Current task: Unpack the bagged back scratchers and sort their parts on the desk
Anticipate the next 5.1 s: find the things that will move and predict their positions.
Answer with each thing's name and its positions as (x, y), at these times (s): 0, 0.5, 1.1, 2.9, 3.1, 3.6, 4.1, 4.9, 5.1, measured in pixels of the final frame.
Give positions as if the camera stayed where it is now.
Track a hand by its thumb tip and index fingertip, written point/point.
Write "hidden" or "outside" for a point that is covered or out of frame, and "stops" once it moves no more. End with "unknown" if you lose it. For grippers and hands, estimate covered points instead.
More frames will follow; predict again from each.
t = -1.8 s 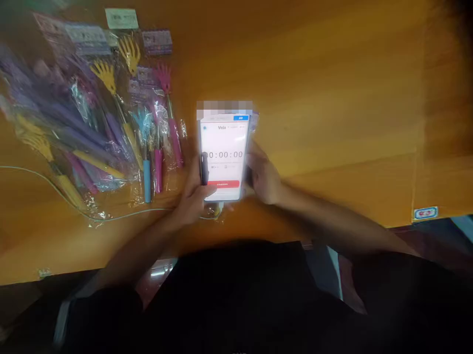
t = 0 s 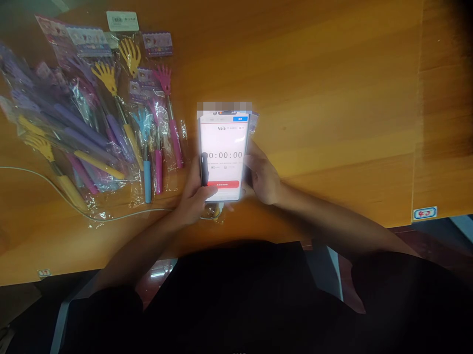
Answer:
smartphone: (224, 157) (224, 157) (224, 157) (198, 149) (198, 152) (198, 156) stops
left hand: (219, 187)/(208, 146) (222, 185)/(216, 155) (222, 187)/(217, 154) (200, 174)/(186, 141) (197, 173)/(181, 137) (198, 178)/(184, 139) (201, 180)/(186, 143) (201, 177)/(191, 148) (202, 178)/(187, 146)

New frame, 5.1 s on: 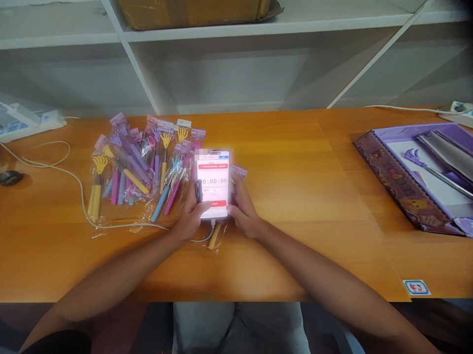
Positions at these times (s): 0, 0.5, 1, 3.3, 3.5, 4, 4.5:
smartphone: (214, 185) (213, 185) (211, 184) (74, 216) (71, 218) (73, 219) (63, 219)
clear plastic bag: (217, 234) (217, 234) (217, 234) (222, 220) (220, 219) stops
purple label card: (239, 172) (239, 172) (239, 172) (236, 176) (234, 176) stops
left hand: (212, 200)/(206, 178) (213, 201)/(208, 178) (210, 203)/(203, 176) (78, 238)/(46, 229) (76, 238)/(47, 229) (91, 233)/(47, 227) (78, 235)/(59, 216)
right hand: (223, 204)/(223, 169) (231, 195)/(229, 168) (251, 167)/(249, 160) (244, 170)/(241, 165) (242, 171)/(238, 166) (234, 181)/(230, 175) (249, 188)/(244, 179)

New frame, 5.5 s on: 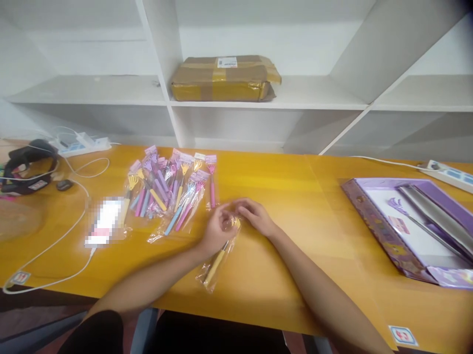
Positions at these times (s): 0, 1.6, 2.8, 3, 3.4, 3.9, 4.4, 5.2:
yellow back scratcher claw with metal shaft: (231, 232) (235, 238) (232, 242) (234, 242) (232, 236) (237, 217) (271, 207) (262, 223)
yellow handle grip: (214, 267) (239, 279) (226, 282) (227, 282) (227, 276) (230, 252) (248, 235) (243, 240)
clear plastic bag: (221, 255) (237, 266) (227, 266) (229, 267) (230, 256) (235, 230) (273, 200) (326, 197)
purple label card: hidden (230, 210) (253, 193) (273, 191) (262, 198) (247, 208) (228, 221) (228, 221)
right hand: (236, 209)/(232, 205) (235, 211)/(233, 211) (258, 190)/(258, 194) (273, 185)/(274, 189) (245, 208)/(249, 209) (240, 209)/(239, 214) (294, 175)/(289, 185) (323, 162)/(325, 170)

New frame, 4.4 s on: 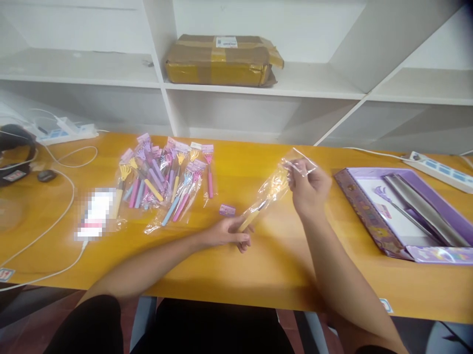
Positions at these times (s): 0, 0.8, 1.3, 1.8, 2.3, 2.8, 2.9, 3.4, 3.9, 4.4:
yellow back scratcher claw with metal shaft: (271, 194) (262, 211) (260, 203) (266, 263) (400, 330) (296, 172) (289, 177) (286, 176) (287, 172) (288, 172)
yellow handle grip: (248, 222) (243, 227) (241, 220) (236, 214) (230, 208) (248, 179) (252, 179) (251, 183) stops
clear plastic bag: (273, 187) (321, 184) (319, 186) stops
clear plastic bag: (210, 175) (210, 175) (210, 175) (210, 175) (210, 175) (210, 175) (210, 175) (210, 174) (209, 173) (200, 166)
left hand: (251, 238)/(251, 231) (247, 229)/(245, 238) (246, 226)/(246, 229) (249, 251)/(237, 254) (235, 206)/(225, 213) (250, 191)/(253, 186) (254, 192)/(254, 186) (223, 175)/(225, 173) (210, 178)/(205, 168) (198, 174)/(194, 170)
right hand: (296, 161)/(289, 171) (319, 150)/(320, 159) (297, 172)/(291, 161) (235, 253)/(260, 264) outside (292, 175)/(291, 179) (287, 177)/(287, 179) (284, 180)/(288, 178) (286, 178)/(284, 174) (284, 181)/(280, 179)

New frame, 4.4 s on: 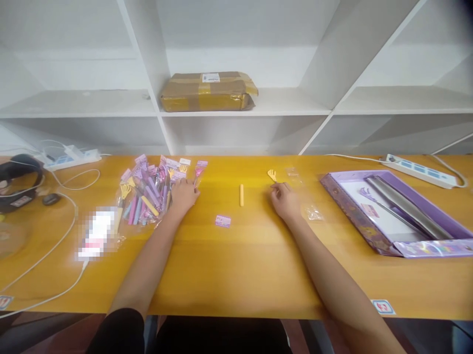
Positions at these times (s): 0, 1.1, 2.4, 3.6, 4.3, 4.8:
pink back scratcher claw with metal shaft: (198, 175) (220, 239) (220, 247) (221, 250) (243, 232) (249, 239)
pink handle grip: hidden (193, 290) (191, 291) (190, 284) (220, 252) (222, 254)
clear plastic bag: (197, 181) (205, 268) (205, 271) (207, 266) (266, 200) (434, 141)
purple label card: (202, 164) (229, 220) (228, 226) stops
left hand: (194, 189)/(191, 185) (229, 240)/(229, 231) (228, 249)/(229, 243) (229, 254)/(232, 243) (228, 260)/(225, 265) (230, 259)/(226, 267)
right hand: (274, 191)/(271, 188) (226, 226)/(226, 218) (233, 231)/(230, 226) (240, 209)/(234, 208) (293, 180)/(284, 185) (417, 151)/(418, 160)

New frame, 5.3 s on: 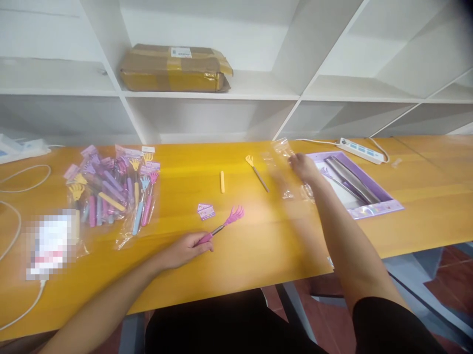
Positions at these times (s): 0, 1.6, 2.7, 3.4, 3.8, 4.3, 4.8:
pink back scratcher claw with metal shaft: (230, 219) (306, 283) (241, 167) (244, 166) (243, 167) (251, 176) (251, 176)
pink handle grip: (205, 239) (192, 204) (221, 183) stops
clear plastic bag: (292, 165) (277, 176) stops
bagged pink back scratcher: hidden hidden hidden (152, 199) (153, 199) (184, 241) (190, 266)
left hand: (213, 243)/(210, 252) (194, 202)/(190, 209) (173, 176)/(174, 176) (157, 182)/(147, 173) (163, 181)/(155, 174) (207, 217)/(206, 208) (212, 240)/(212, 235)
right hand: (290, 155)/(291, 163) (289, 290)/(295, 295) (241, 170)/(245, 167) (241, 169)/(240, 167) (240, 169)/(237, 168) (211, 203)/(212, 195) (209, 223)/(207, 219)

